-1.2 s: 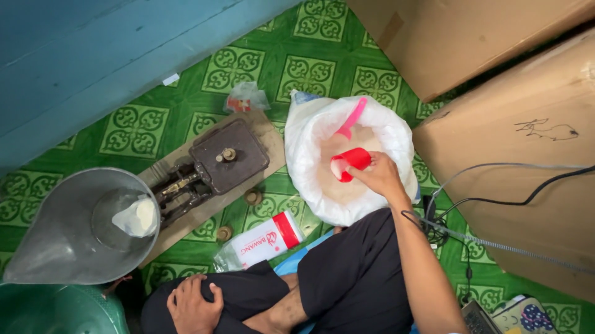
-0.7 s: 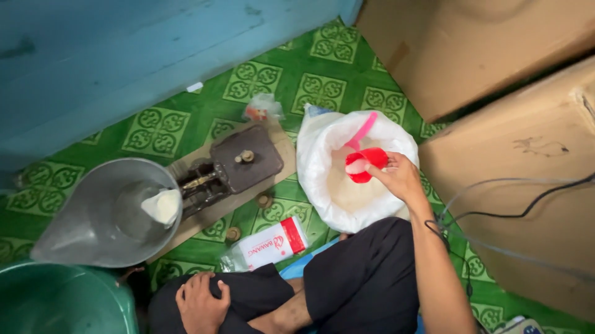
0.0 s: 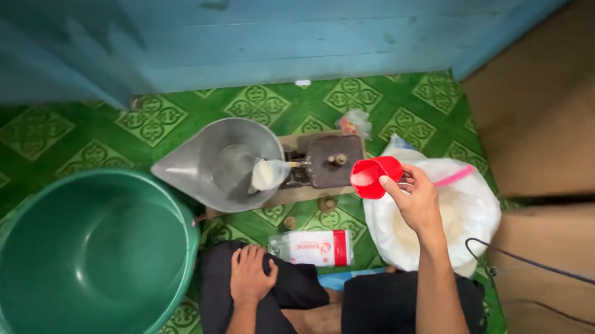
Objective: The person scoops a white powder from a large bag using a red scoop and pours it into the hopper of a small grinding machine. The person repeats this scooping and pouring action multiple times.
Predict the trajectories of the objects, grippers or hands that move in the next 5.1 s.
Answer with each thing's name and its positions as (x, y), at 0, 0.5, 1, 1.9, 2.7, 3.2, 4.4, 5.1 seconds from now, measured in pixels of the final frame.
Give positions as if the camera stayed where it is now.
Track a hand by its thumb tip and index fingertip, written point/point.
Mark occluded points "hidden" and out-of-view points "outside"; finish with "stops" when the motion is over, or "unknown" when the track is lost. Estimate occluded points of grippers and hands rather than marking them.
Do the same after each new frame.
red plastic scoop cup: (376, 176) (301, 156) (283, 157) (281, 156) (298, 154) (282, 156) (282, 157) (279, 159)
right hand: (384, 179)/(394, 167) (301, 171)/(318, 137) (282, 182)/(300, 140) (280, 180)/(299, 140) (297, 173)/(320, 137) (279, 183)/(301, 140) (280, 184)/(302, 142) (276, 186)/(297, 142)

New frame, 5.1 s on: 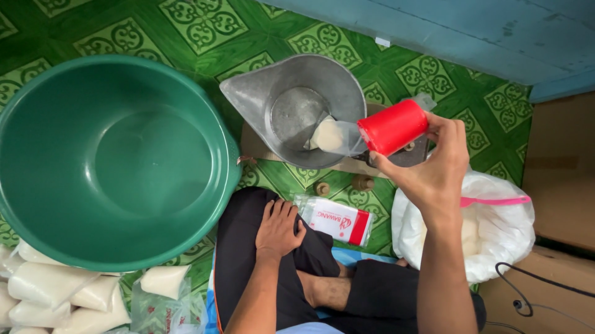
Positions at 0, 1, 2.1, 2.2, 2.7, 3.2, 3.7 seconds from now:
red plastic scoop cup: (392, 128) (409, 128) (389, 126) (391, 125) (436, 151) (480, 224) (471, 219)
right hand: (374, 157)/(425, 116) (399, 150)/(442, 117) (369, 156)/(423, 117) (371, 156)/(424, 117) (442, 164)/(463, 142) (478, 234)/(503, 227) (457, 225)/(479, 221)

